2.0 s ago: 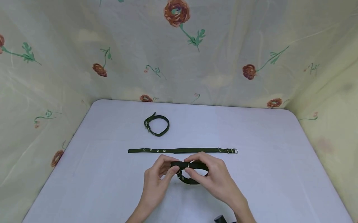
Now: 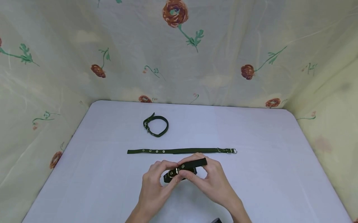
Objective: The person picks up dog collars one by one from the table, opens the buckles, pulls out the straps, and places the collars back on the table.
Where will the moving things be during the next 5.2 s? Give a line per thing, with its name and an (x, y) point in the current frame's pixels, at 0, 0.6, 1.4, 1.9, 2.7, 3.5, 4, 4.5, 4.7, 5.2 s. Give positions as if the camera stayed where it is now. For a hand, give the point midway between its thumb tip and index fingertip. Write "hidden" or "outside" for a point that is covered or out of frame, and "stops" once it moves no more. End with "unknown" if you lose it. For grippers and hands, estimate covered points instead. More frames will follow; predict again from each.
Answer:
black dog collar: (182, 172) (181, 171) (182, 179) (182, 183) (181, 186) (187, 188) (184, 187) (187, 180) (188, 176) (186, 178)
left hand: (188, 166) (188, 165) (187, 164) (187, 163) (186, 160) (187, 161) (184, 160) (187, 164) stops
right hand: (186, 164) (188, 162) (188, 163) (188, 165) (186, 167) (189, 168) (187, 169) (194, 162) (196, 159) (194, 162)

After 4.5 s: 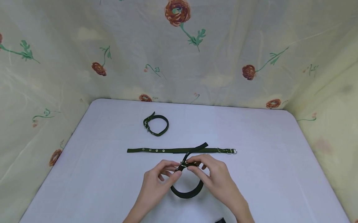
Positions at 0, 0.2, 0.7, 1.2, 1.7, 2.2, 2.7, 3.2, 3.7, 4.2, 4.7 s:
black dog collar: (187, 180) (188, 175) (186, 178) (186, 176) (189, 177) (186, 179) (187, 178) (185, 181) (186, 181) (188, 197) (183, 171)
left hand: (187, 163) (186, 165) (187, 164) (185, 163) (185, 165) (187, 159) (184, 159) (185, 158) (183, 159) (168, 154) (148, 142)
right hand: (194, 162) (197, 159) (194, 162) (197, 157) (202, 153) (196, 156) (199, 152) (195, 156) (198, 153) (211, 145) (231, 142)

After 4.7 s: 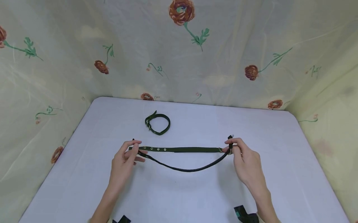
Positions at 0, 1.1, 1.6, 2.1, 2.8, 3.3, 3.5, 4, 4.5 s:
black dog collar: (185, 170) (181, 157) stops
left hand: (150, 141) (147, 154) (148, 155) (148, 154) (150, 146) (155, 135) (153, 132) (158, 127) (158, 123)
right hand: (233, 142) (229, 155) (229, 154) (231, 156) (227, 150) (195, 132) (183, 128) (177, 123) (174, 121)

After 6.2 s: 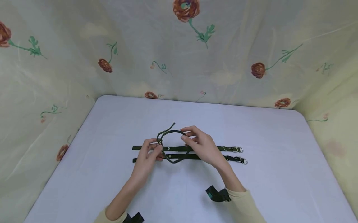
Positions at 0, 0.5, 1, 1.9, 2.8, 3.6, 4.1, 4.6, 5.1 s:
green dog collar: (173, 146) (183, 169) (186, 170) (190, 176) (192, 174) (190, 172) (194, 171) (193, 169) (190, 168)
left hand: (169, 141) (179, 157) (183, 159) (189, 164) (184, 158) (183, 156) (182, 153) (190, 158) (189, 157)
right hand: (188, 133) (186, 153) (186, 159) (189, 164) (192, 160) (191, 159) (195, 163) (196, 158) (197, 156)

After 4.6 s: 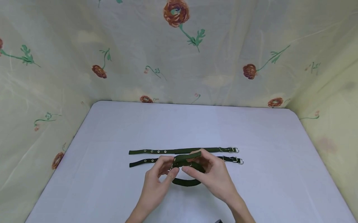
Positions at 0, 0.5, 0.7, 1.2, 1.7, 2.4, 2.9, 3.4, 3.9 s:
green dog collar: (187, 171) (185, 170) (179, 169) (178, 168) (177, 171) (178, 172) (179, 177) (181, 183) (183, 181)

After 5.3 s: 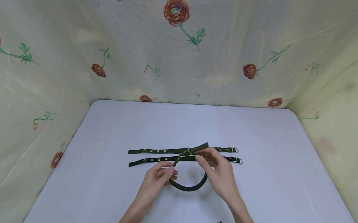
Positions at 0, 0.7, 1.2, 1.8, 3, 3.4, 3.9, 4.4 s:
green dog collar: (188, 172) (186, 179) (188, 178) (185, 181) (187, 182) (181, 156) (180, 151) (179, 140)
left hand: (182, 162) (186, 160) (184, 160) (184, 158) (153, 149) (143, 149) (143, 146) (144, 138)
right hand: (201, 151) (194, 157) (197, 155) (194, 157) (229, 148) (232, 155) (234, 145) (229, 136)

